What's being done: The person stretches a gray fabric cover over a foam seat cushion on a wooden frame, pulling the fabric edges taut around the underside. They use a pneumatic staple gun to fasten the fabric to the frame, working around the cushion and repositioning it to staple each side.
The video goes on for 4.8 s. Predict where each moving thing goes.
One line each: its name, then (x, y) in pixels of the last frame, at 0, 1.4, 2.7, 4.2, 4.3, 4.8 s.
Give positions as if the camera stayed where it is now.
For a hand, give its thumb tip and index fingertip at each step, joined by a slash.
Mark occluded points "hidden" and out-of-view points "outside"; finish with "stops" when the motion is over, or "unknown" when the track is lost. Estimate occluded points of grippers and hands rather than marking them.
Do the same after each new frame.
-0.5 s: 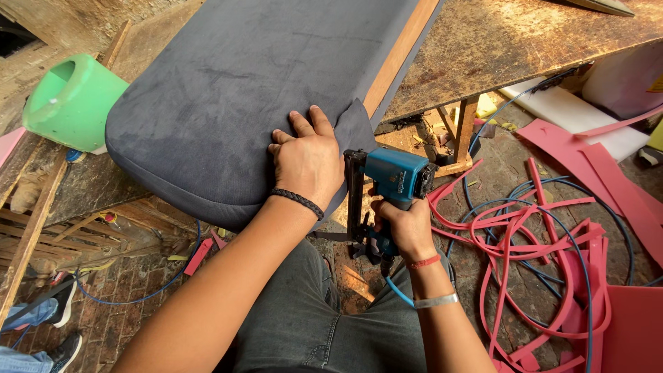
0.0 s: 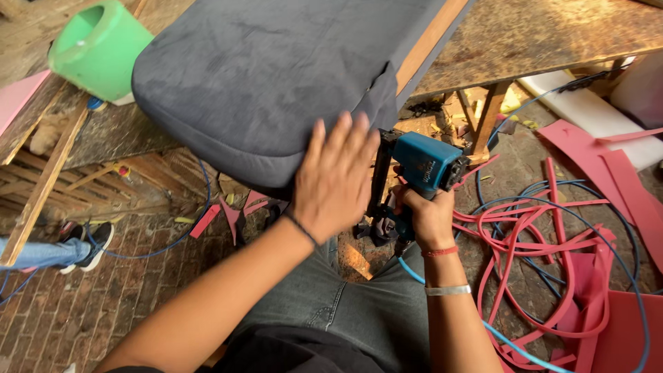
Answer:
blue pneumatic staple gun: (420, 169) (376, 203) (344, 223) (371, 231) (390, 232) (381, 217)
left hand: (365, 175)/(372, 133) (330, 228)/(335, 201) (313, 219)/(316, 193) (315, 228)/(321, 192) (326, 225)/(321, 183) (326, 207)/(340, 173)
right hand: (401, 189)/(399, 176) (357, 222)/(369, 209) (335, 239)/(344, 220) (355, 247)/(370, 238) (367, 246)/(380, 238) (359, 237)/(371, 223)

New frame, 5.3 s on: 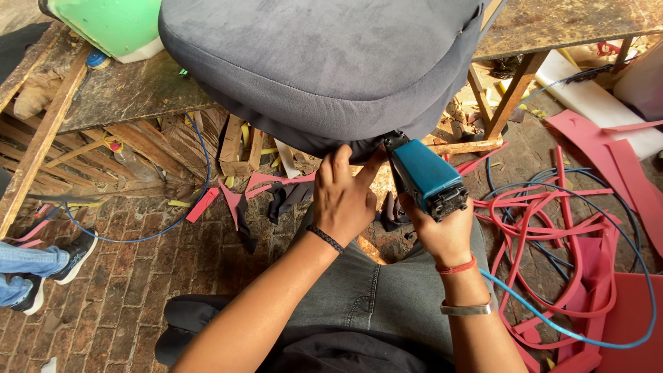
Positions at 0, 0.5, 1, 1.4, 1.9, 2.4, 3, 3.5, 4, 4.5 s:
blue pneumatic staple gun: (425, 178) (418, 177) (412, 182) (454, 173) (433, 161) (440, 158) (461, 140) (482, 131) (470, 121) (511, 111)
left hand: (366, 193)/(382, 150) (369, 145)/(368, 131) (357, 129)/(354, 138) (376, 163)/(391, 116) (370, 174)/(388, 123) (373, 173)/(389, 126) (402, 177)/(394, 106) (414, 171)/(402, 97) (419, 163)/(409, 95) (439, 155)/(454, 136)
right hand: (404, 196)/(414, 179) (398, 199)/(408, 183) (392, 204)/(401, 196) (425, 193)/(434, 176) (411, 187)/(420, 171) (419, 182)/(428, 163) (440, 167)/(439, 142) (458, 157)/(454, 135) (453, 147)/(447, 126) (486, 138)/(487, 121)

